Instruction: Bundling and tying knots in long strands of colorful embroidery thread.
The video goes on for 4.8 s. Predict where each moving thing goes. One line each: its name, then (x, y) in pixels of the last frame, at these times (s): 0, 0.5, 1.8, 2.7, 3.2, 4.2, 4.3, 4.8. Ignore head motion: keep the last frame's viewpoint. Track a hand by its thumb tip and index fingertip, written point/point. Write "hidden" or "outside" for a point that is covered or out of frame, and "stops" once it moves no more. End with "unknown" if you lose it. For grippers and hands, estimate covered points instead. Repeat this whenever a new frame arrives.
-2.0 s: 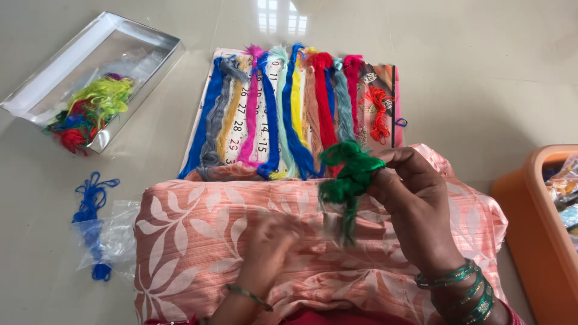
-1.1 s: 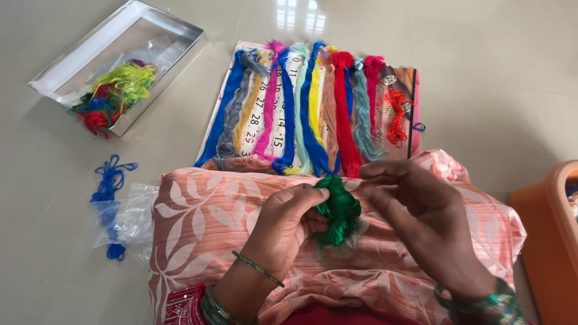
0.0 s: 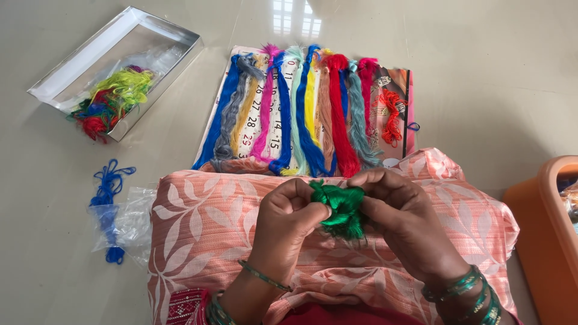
green embroidery thread skein: (340, 208) (336, 205) (318, 202) (309, 213) (350, 198) (355, 224) (342, 231) (269, 218)
left hand: (323, 207)/(315, 204) (328, 208)/(328, 202) (313, 188)/(325, 182) (282, 179)/(298, 180) (324, 230)/(328, 220) (326, 248)/(331, 231) (315, 253)/(323, 235) (165, 239)/(179, 229)
right hand: (363, 199)/(351, 183) (346, 213)/(338, 184) (378, 204)/(376, 194) (404, 229)/(386, 228) (373, 213)/(355, 181) (359, 236)/(355, 190) (356, 233)/(350, 196) (340, 222)/(331, 218)

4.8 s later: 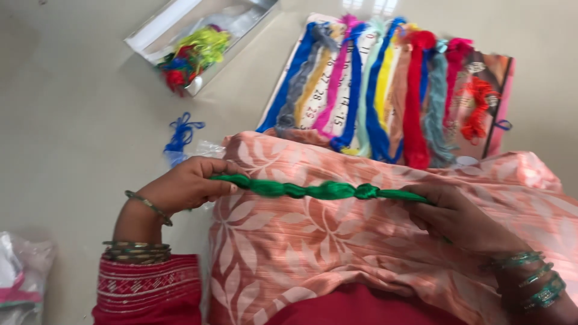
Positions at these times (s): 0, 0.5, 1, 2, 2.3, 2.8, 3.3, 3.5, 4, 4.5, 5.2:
green embroidery thread skein: (331, 190) (392, 204) (382, 198) (319, 187) (319, 187) (318, 182) (317, 180) (319, 182) (321, 184) (321, 185) (314, 182)
left hand: (234, 190)/(245, 184) (204, 163)/(214, 157) (284, 179)/(286, 160) (199, 189)/(202, 179) (188, 188)/(186, 177) (340, 227)/(339, 220) (353, 218)/(362, 221) (354, 227)/(365, 232) (340, 219)/(359, 223) (345, 226)/(359, 240) (352, 222)/(344, 201)
right hand: (407, 208)/(395, 202) (492, 208)/(471, 194) (504, 196)/(484, 179) (486, 188)/(481, 167) (380, 206)/(372, 185) (365, 204)/(372, 182) (372, 226)/(368, 200) (375, 223)/(364, 200) (370, 228)/(357, 206) (360, 241)/(355, 211) (356, 229)/(356, 208)

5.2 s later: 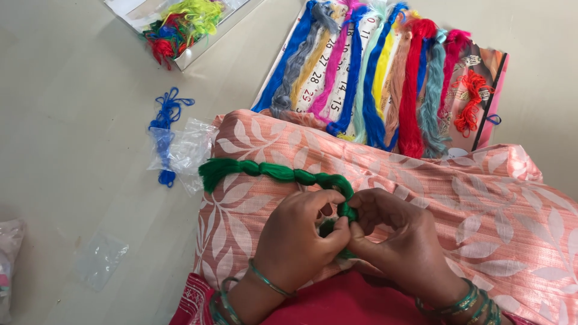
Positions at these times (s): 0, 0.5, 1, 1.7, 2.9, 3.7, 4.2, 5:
green embroidery thread skein: (307, 178) (329, 183) (293, 180) (339, 199) (336, 177) (340, 193) (341, 191) (334, 190)
left hand: (347, 220)/(339, 198) (344, 208)/(345, 197) (349, 205)/(333, 205) (342, 209)/(335, 206) (346, 202)/(342, 183) (341, 204)/(332, 189) (332, 201)/(331, 189) (337, 200)/(332, 184)
right hand: (349, 227)/(350, 205) (357, 214)/(352, 197) (348, 237)/(347, 198) (356, 210)/(350, 201) (359, 212)/(365, 192) (353, 214)/(361, 197) (364, 207)/(371, 189) (354, 197)/(349, 180)

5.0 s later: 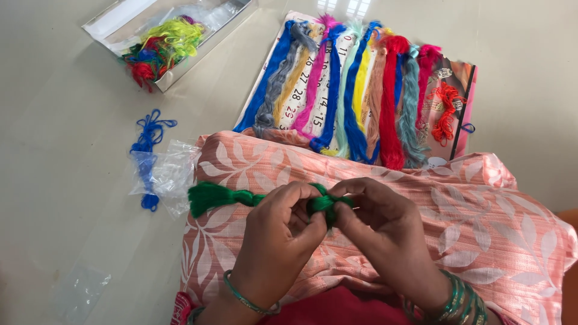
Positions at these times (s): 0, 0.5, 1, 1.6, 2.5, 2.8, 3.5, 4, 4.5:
green embroidery thread skein: (322, 204) (320, 207) (321, 210) (313, 221) (308, 218) (310, 215) (299, 184) (266, 183) (260, 198)
left hand: (324, 216)/(318, 200) (316, 209)/(320, 199) (315, 216)/(317, 210) (314, 213)/(309, 228) (229, 207)/(224, 172) (241, 181)/(239, 175) (176, 183)/(177, 185) (170, 202)/(171, 205) (168, 207)/(174, 202)
right hand: (340, 211)/(335, 194) (323, 239)/(327, 189) (340, 235)/(336, 213) (332, 239)/(329, 222) (378, 202)/(381, 188) (371, 204)/(368, 185) (397, 187)/(385, 183) (416, 155)/(413, 138) (300, 204)/(300, 187)

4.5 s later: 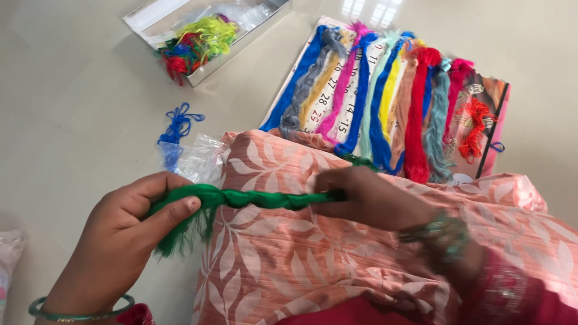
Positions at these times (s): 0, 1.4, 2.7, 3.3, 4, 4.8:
green embroidery thread skein: (275, 200) (266, 184) (273, 197) (267, 193) (264, 195) (267, 202)
left hand: (190, 203)/(195, 198) (268, 198)/(256, 195) (268, 208)/(261, 197) (267, 206)/(260, 209) (271, 206)/(259, 214) (266, 217)/(257, 220)
right hand: (318, 210)/(318, 193) (274, 196)/(266, 179) (281, 205)/(271, 199) (273, 223)/(268, 190) (273, 225)/(276, 205) (278, 217)/(276, 205)

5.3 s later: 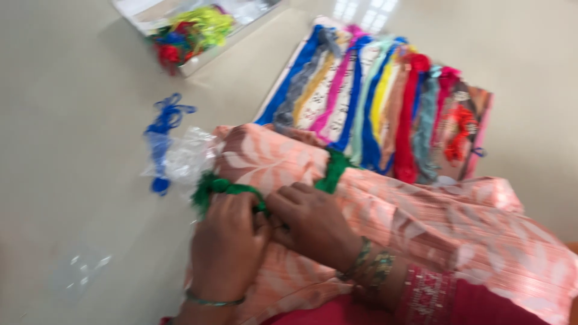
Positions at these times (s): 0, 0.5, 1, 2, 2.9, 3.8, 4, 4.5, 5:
green embroidery thread skein: (259, 200) (253, 195) (326, 192) (334, 182) (288, 204) (279, 206) (271, 208) (271, 209) (276, 206)
left hand: (260, 215)/(252, 207) (262, 218)/(248, 208) (255, 227)/(244, 205) (248, 225)/(243, 217) (271, 205)/(268, 202) (270, 210)/(270, 210) (276, 217)/(265, 217) (273, 217)/(265, 214) (256, 202)/(266, 205)
right hand: (270, 222)/(275, 207) (273, 219)/(267, 205) (268, 232)/(266, 221) (279, 236)/(278, 215) (313, 200)/(302, 181) (288, 220)/(283, 200) (284, 224)/(283, 204) (284, 232)/(282, 209) (300, 211)/(299, 198)

